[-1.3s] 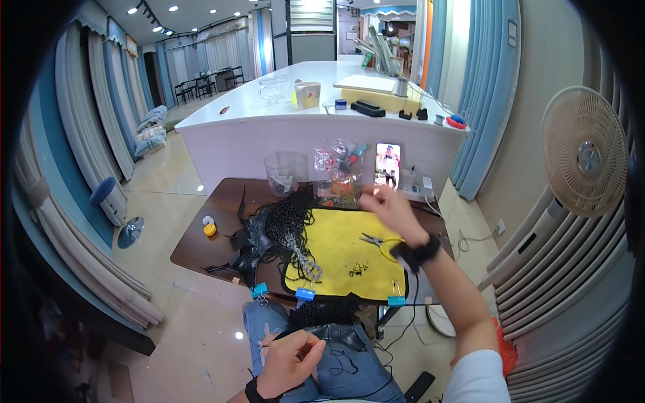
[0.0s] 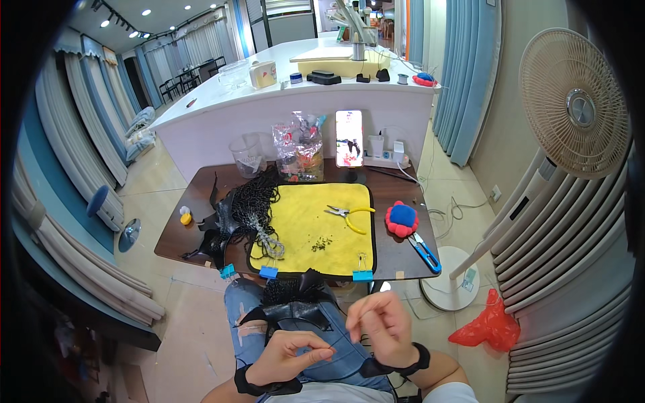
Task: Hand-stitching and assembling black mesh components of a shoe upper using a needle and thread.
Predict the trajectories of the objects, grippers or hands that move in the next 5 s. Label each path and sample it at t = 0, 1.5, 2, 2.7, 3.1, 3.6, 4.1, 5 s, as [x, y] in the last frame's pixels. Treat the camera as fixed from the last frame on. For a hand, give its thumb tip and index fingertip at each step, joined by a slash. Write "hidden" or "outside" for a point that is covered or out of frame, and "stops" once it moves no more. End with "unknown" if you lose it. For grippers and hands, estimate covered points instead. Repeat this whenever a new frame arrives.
needle with black thread: [352, 329] hidden hidden [327, 330] [308, 344] [311, 345] [308, 341] [301, 327]
left hand: [326, 354]/[330, 352] [302, 323]/[301, 317] [302, 318]/[314, 318] [292, 336]/[300, 332] [297, 340]/[304, 337] [302, 342]/[308, 337] stops
right hand: [365, 315]/[363, 313] [571, 384]/[570, 385] [571, 365]/[569, 367] [332, 338]/[332, 338] [313, 351]/[311, 347] [314, 353]/[311, 346] [308, 348]/[315, 332] [303, 325]/[309, 316]

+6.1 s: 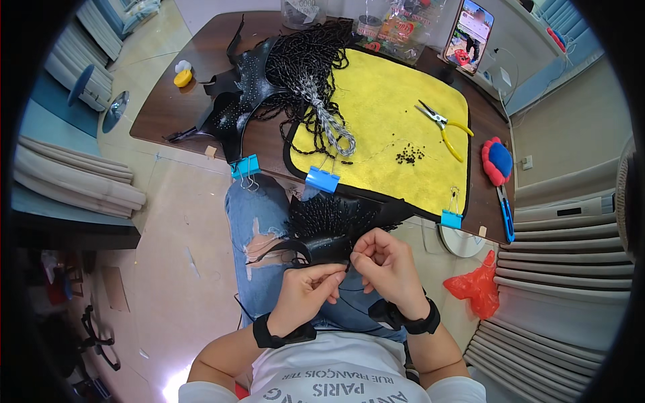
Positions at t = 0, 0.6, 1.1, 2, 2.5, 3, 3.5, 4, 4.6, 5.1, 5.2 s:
needle with black thread: [351, 259] [547, 270] [551, 313] [349, 275] [348, 273] [352, 266] [352, 262] [355, 260] [349, 264] [345, 262] [345, 261]
left hand: [339, 276]/[344, 271] [338, 279]/[345, 280] [343, 273]/[356, 265] [341, 273]/[344, 255] unknown
right hand: [352, 255]/[357, 254] [580, 254]/[579, 241] [585, 305]/[580, 301] [356, 284]/[353, 277] [355, 284]/[352, 276] [351, 278]/[361, 262] [352, 274]/[364, 256] [357, 267]/[371, 253] [349, 276]/[360, 268] [348, 269]/[354, 264] [351, 268]/[355, 264]

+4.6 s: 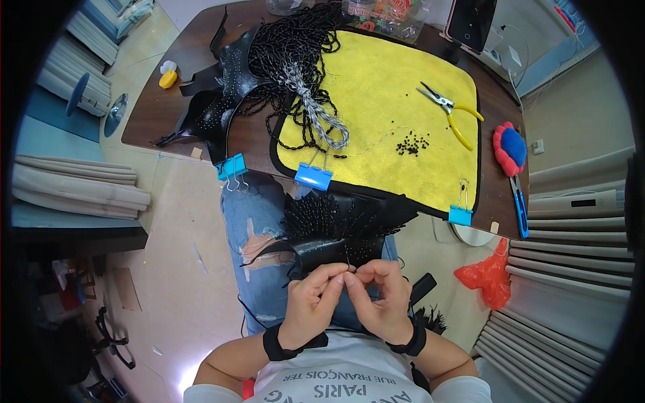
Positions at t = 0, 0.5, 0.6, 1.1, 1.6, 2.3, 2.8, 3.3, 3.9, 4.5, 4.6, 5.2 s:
black beaded shoe upper: [340, 232] [339, 231] [338, 231] [336, 227] [338, 233] [340, 233] [339, 233] [338, 232] [335, 233] [326, 234] stops
needle with black thread: [349, 265] [345, 262] [344, 261] [344, 243] [497, 258] [490, 273] [350, 243] [348, 244] [347, 243] hidden hidden hidden
left hand: [343, 277]/[348, 268] [344, 277]/[346, 265] [344, 275]/[347, 265] [343, 271]/[344, 261] [344, 276]/[349, 269] [330, 268]/[333, 284] [335, 248]/[335, 255] [335, 251]/[335, 252] [337, 257]/[333, 248] [337, 256]/[333, 247] [336, 256]/[333, 247] [335, 252]/[334, 254]
right hand: [348, 279]/[359, 270] [347, 271]/[354, 265] [350, 270]/[355, 266] [350, 245]/[353, 244] [552, 229]/[535, 219] [510, 254]/[504, 254] [374, 259]/[363, 246] [374, 258]/[361, 245] [372, 259]/[360, 240] [363, 265]/[355, 250] [365, 264]/[357, 249] [372, 263]/[360, 246]

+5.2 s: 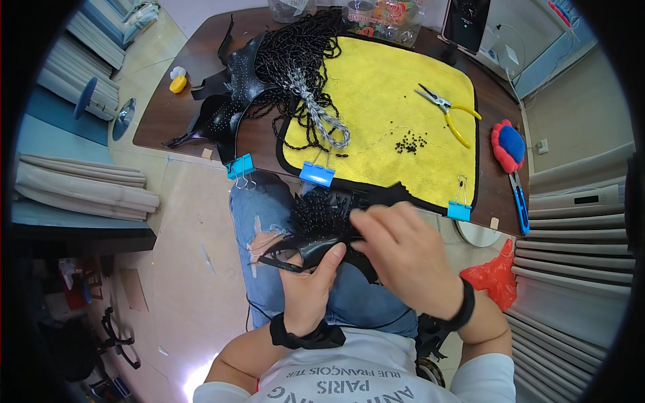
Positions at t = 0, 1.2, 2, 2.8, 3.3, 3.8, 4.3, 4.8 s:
black beaded shoe upper: [329, 230] [342, 228] [342, 231] [344, 227] stops
needle with black thread: hidden [386, 280] [366, 293] [444, 315] [475, 300] [484, 325] [490, 336] [478, 331]
left hand: [338, 248]/[338, 249] [328, 248]/[344, 262] [328, 251]/[344, 265] [313, 299]/[312, 276] [319, 307]/[309, 283] [291, 296]/[281, 282] [319, 256]/[324, 245] [327, 259]/[333, 243]
right hand: [373, 258]/[361, 240] [375, 287]/[373, 286] [369, 300]/[367, 296] [449, 314]/[446, 314] [473, 307]/[472, 306] [519, 317]/[511, 316] [511, 326]/[507, 329] [489, 321]/[488, 323]

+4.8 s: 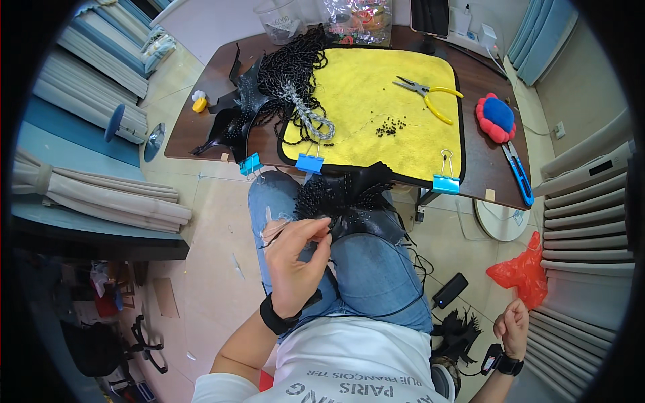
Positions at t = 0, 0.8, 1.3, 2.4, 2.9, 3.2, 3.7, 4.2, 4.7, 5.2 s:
black beaded shoe upper: [347, 210] [344, 210] [344, 211] [345, 210] [359, 195] [357, 196] [357, 198] [348, 215] stops
needle with black thread: [498, 322] [507, 303] [506, 272] [386, 258] [354, 219] [352, 215] [353, 223] hidden hidden hidden
left hand: [324, 237]/[326, 220] [331, 244]/[328, 240] [318, 243]/[317, 236] [356, 273]/[363, 267] [334, 209]/[336, 197] [335, 208]/[334, 200] [334, 220]/[339, 209] [334, 239]/[344, 226] stops
right hand: [509, 310]/[508, 314] [522, 289]/[518, 292] [512, 275]/[511, 275] [389, 261]/[387, 256] [362, 232]/[360, 225] [362, 231]/[357, 224] [363, 234]/[358, 225] [363, 250]/[357, 243] stops

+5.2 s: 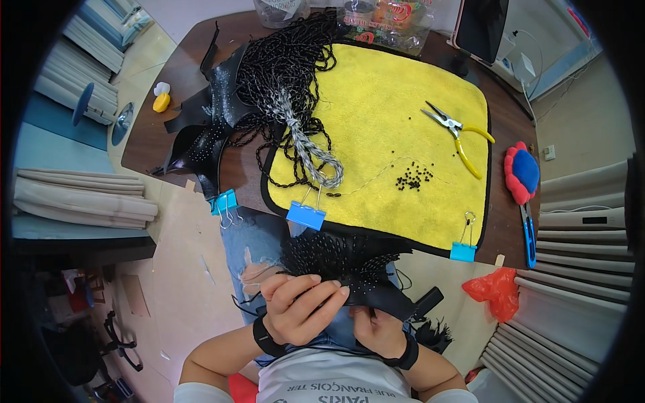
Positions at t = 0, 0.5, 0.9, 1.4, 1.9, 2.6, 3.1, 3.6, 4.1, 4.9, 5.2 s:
black beaded shoe upper: [348, 273] [347, 274] [349, 275] [348, 271] [361, 275] [354, 257] [353, 258] [352, 263] [352, 263] [363, 267] [370, 268]
needle with black thread: hidden hidden hidden hidden hidden [345, 267] [345, 273] [358, 273] [355, 273] hidden hidden
left hand: [330, 303]/[342, 290] [330, 303]/[342, 291] [330, 304]/[344, 291] [326, 308]/[345, 294] [330, 258]/[326, 244] [330, 266]/[336, 260] [334, 281]/[335, 272] [333, 279]/[330, 267] [339, 284]/[333, 271] [347, 280]/[346, 272] [353, 277]/[352, 273]
right hand: [356, 302]/[348, 294] [354, 307]/[346, 296] [353, 302]/[347, 294] [357, 301]/[354, 292] [402, 293]/[405, 282] [352, 276]/[357, 275] [355, 278]/[357, 274] [366, 276]/[368, 274] [369, 278]/[371, 274] unknown

